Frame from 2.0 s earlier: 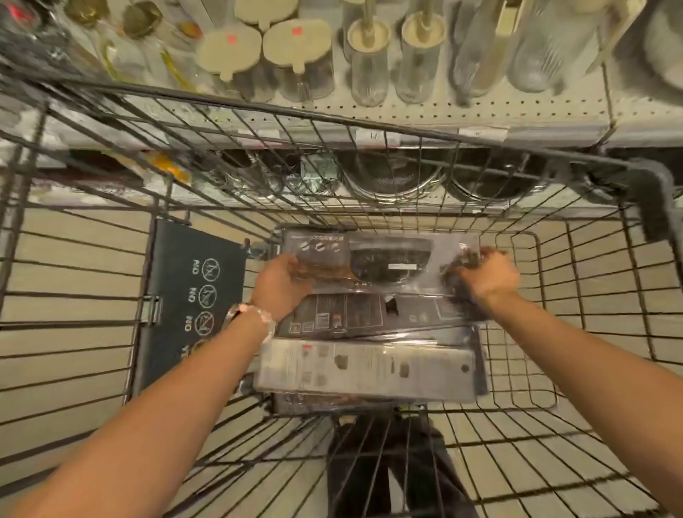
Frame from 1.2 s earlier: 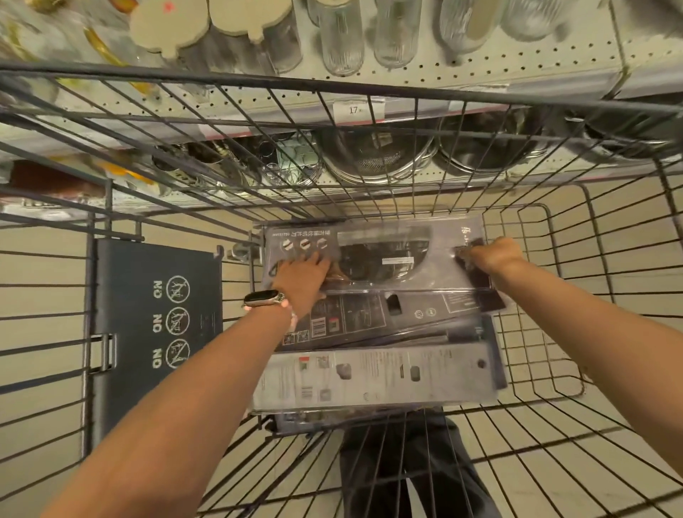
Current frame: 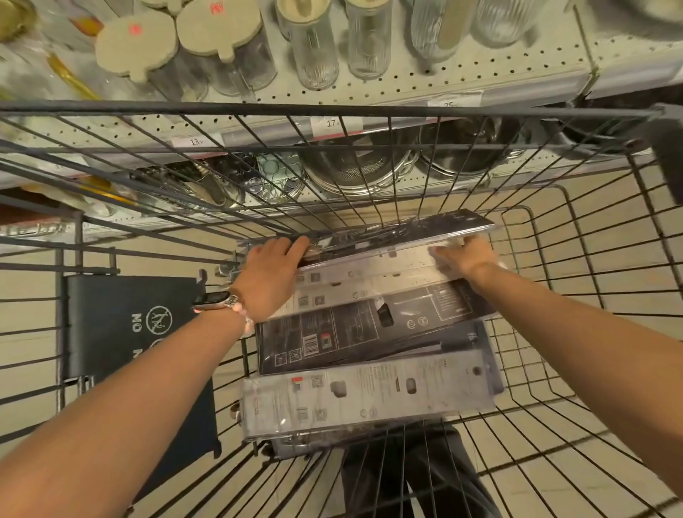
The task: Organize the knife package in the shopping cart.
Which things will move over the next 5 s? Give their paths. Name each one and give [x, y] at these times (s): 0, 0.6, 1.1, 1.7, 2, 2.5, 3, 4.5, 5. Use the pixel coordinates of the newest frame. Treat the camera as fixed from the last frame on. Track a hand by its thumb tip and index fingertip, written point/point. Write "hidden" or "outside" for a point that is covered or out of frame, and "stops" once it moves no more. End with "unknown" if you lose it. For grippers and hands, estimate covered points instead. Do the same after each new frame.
gray cleaver package: [374, 237] [361, 240] [357, 241] [356, 246] [352, 254] [351, 268] [346, 275] stops
gray cleaver package: [371, 324] [371, 324] [371, 324] [371, 324] [371, 324] [371, 324] [371, 324] [290, 334] [274, 336]
pair of white and yellow knife packages: [368, 276] [362, 281] [356, 272] [368, 295] [376, 304] [384, 315] [377, 317] [467, 314] [463, 338]
left hand: [301, 268]/[308, 234] [293, 270]/[305, 235] [292, 268]/[302, 235] [298, 272]/[313, 233] [325, 283]/[320, 239] [335, 283]/[323, 275] [346, 372]/[367, 345] [351, 345]/[358, 318] [322, 351]/[329, 344]
right hand: [430, 250]/[446, 255] [399, 287]/[391, 253] [385, 268]/[389, 262] [418, 291]/[403, 287] [416, 307]/[396, 289] [422, 316]/[396, 306] [416, 304]/[391, 290] [538, 316]/[496, 311] [540, 344]/[512, 338]

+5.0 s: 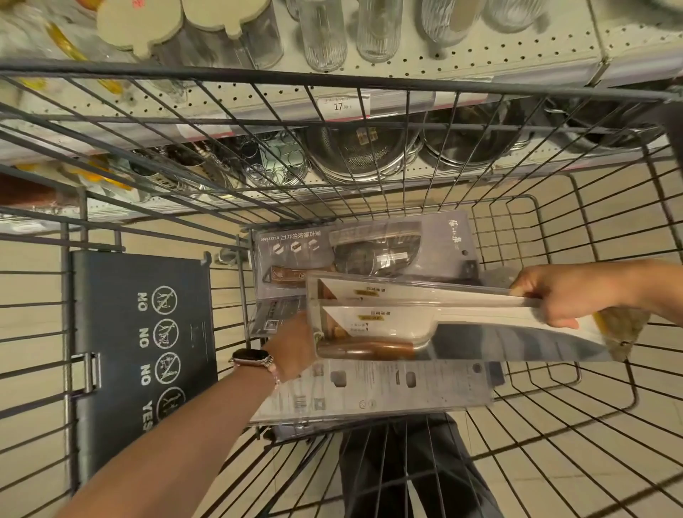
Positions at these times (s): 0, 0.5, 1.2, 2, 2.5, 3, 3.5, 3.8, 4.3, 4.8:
gray cleaver package: [283, 315] [373, 314] [378, 313] [379, 281] [368, 255] [367, 249] [364, 251] [363, 249] [364, 258] [364, 258]
pair of white and yellow knife packages: [470, 323] [460, 389] [428, 383] [431, 370] stops
left hand: [325, 336]/[332, 330] [307, 332]/[326, 298] [321, 309]/[321, 308] [320, 259]/[314, 272] [307, 234]/[307, 236] [328, 303]/[338, 243] [307, 282]/[332, 240] [327, 295]/[329, 243] [359, 328]/[346, 312] [339, 295]/[342, 294]
right hand: [547, 330]/[519, 323] [535, 350]/[507, 363] [491, 376]/[473, 322] [470, 252]/[506, 229] [470, 223]/[475, 230] [457, 213]/[465, 220] [469, 236]/[469, 219] [492, 262]/[505, 238] [484, 290]/[507, 279] [497, 246]/[501, 268]

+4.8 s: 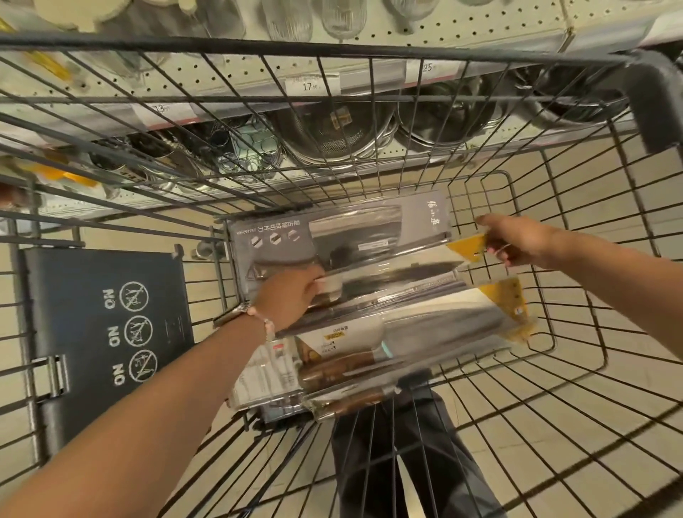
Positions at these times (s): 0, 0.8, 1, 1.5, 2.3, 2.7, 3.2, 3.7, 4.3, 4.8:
gray cleaver package: hidden hidden hidden hidden hidden [373, 319] [365, 325] [360, 329] [366, 305] [351, 238]
pair of white and yellow knife packages: [414, 344] [414, 344] [414, 344] [414, 344] [406, 382] [407, 382] [409, 379] [408, 376] [409, 363] [408, 362]
white and yellow knife package: [384, 276] [370, 263] [382, 290] [398, 332] [407, 350] [397, 351] [404, 357] [404, 358] [408, 348] [409, 347]
left hand: [319, 281]/[323, 280] [310, 253]/[302, 261] [317, 278]/[312, 288] [337, 325]/[336, 322] [349, 349]/[346, 327] [360, 375]/[347, 337] [358, 384]/[354, 353] [356, 382]/[355, 349] [356, 385]/[354, 353] [357, 379]/[352, 350]
right hand: [473, 223]/[477, 244] [454, 230]/[454, 228] [466, 267]/[459, 256] [458, 290]/[469, 251] [417, 298]/[401, 286] [420, 342]/[415, 331] [414, 312]/[398, 265] [412, 310]/[403, 279] [404, 280]/[377, 263] [399, 215]/[380, 205]

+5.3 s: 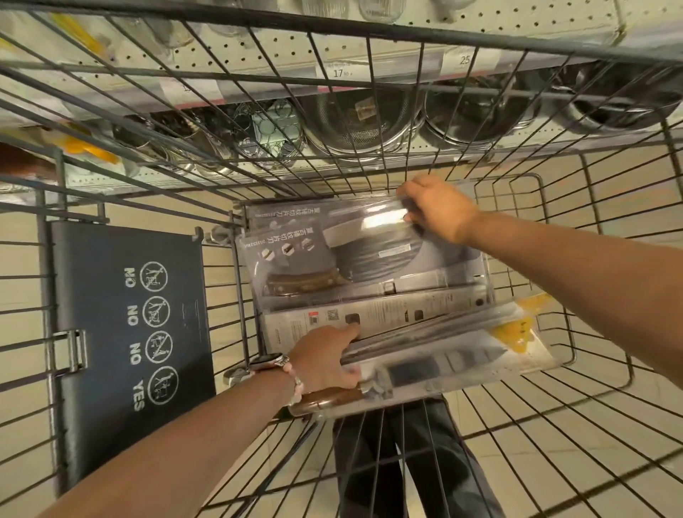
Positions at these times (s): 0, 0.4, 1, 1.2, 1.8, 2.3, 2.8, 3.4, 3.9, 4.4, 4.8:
gray cleaver package: [361, 249] [360, 259] [359, 233] [361, 234] stops
white and yellow knife package: [422, 358] [416, 360] [411, 358] [410, 359] [418, 354] [414, 347] [415, 350] [411, 351] [406, 349] [413, 350] [393, 338]
white and yellow knife package: [438, 382] [438, 382] [438, 382] [438, 382] [438, 382] [438, 382] [438, 382] [438, 382] [407, 409] [402, 402] [417, 387]
left hand: [367, 370]/[366, 342] [361, 362]/[363, 336] [361, 361]/[362, 332] [360, 361]/[360, 331] [359, 354]/[359, 337] [356, 344]/[349, 313] [341, 361]/[327, 326] [341, 359]/[334, 335] [342, 354]/[340, 327] [341, 355]/[342, 324] [342, 359]/[343, 331]
right hand: [409, 212]/[404, 196] [400, 260]/[409, 218] [405, 251]/[409, 205] [404, 255]/[413, 206] [391, 320]/[390, 287] [409, 349]/[403, 297] [407, 348]/[402, 297] [408, 349]/[406, 309] [427, 394]/[423, 381] [432, 381]/[434, 383] [414, 353]/[400, 356]

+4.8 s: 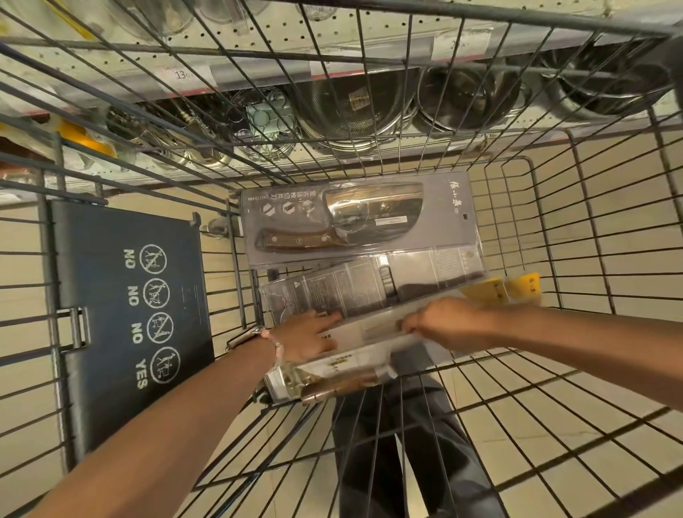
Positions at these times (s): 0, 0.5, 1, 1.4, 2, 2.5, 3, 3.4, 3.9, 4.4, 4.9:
gray cleaver package: [371, 283] [371, 283] [374, 281] [371, 286] [372, 288] [373, 290] [380, 290] [381, 287] [382, 290] [383, 292] [392, 263]
white and yellow knife package: [390, 320] hidden hidden hidden hidden hidden hidden hidden hidden hidden [415, 304]
white and yellow knife package: [411, 350] [418, 353] [421, 353] [421, 354] [427, 355] [429, 357] [434, 359] [433, 358] [437, 359] [422, 348] [422, 348]
left hand: [340, 341]/[340, 316] [347, 387]/[344, 317] [356, 373]/[350, 315] [359, 368]/[349, 320] [372, 365]/[361, 325] [370, 372]/[364, 330] [372, 374]/[366, 337] [370, 377]/[364, 332] [368, 358]/[345, 298] [336, 326]/[345, 292] [315, 282]/[310, 291]
right hand: [410, 332]/[396, 336] [405, 321]/[397, 278] [425, 288]/[430, 298] [451, 271]/[488, 269] [471, 247]/[467, 269] [474, 247]/[476, 267] [479, 250]/[480, 268] [479, 253]/[480, 272] [478, 257]/[471, 272] [486, 273]/[479, 287] [490, 265]/[489, 239]

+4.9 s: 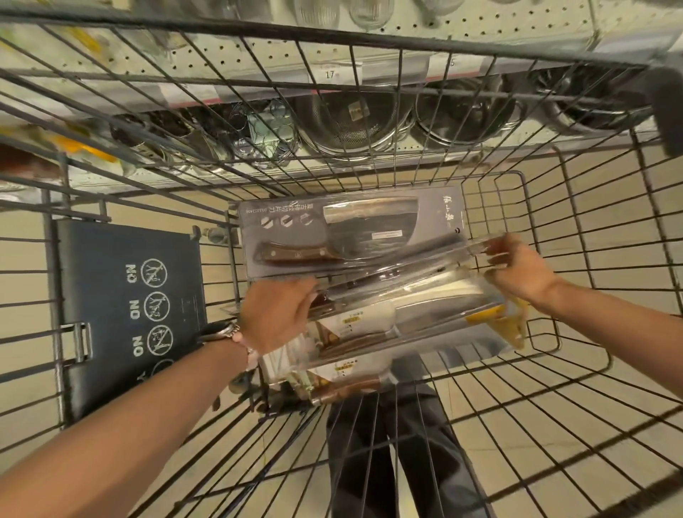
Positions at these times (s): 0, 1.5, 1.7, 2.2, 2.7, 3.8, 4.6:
gray cleaver package: [384, 276] [356, 225] [355, 225] [351, 227] [344, 226] stops
white and yellow knife package: [406, 317] [406, 317] [406, 317] [406, 317] [406, 317] [407, 311] [417, 294]
white and yellow knife package: [416, 358] [416, 358] [416, 358] [416, 358] [416, 358] [411, 354] [405, 328]
left hand: [310, 291]/[305, 300] [287, 239]/[259, 231] [288, 243]/[251, 226] [287, 242]/[242, 212] [267, 239]/[251, 220] [345, 363]/[342, 302] [369, 360]/[367, 280]
right hand: [482, 277]/[481, 251] [440, 213]/[456, 212] [438, 224]/[452, 216] [436, 233]/[448, 215] [453, 240]/[454, 214] [429, 342]/[419, 324] [409, 312]/[401, 271]

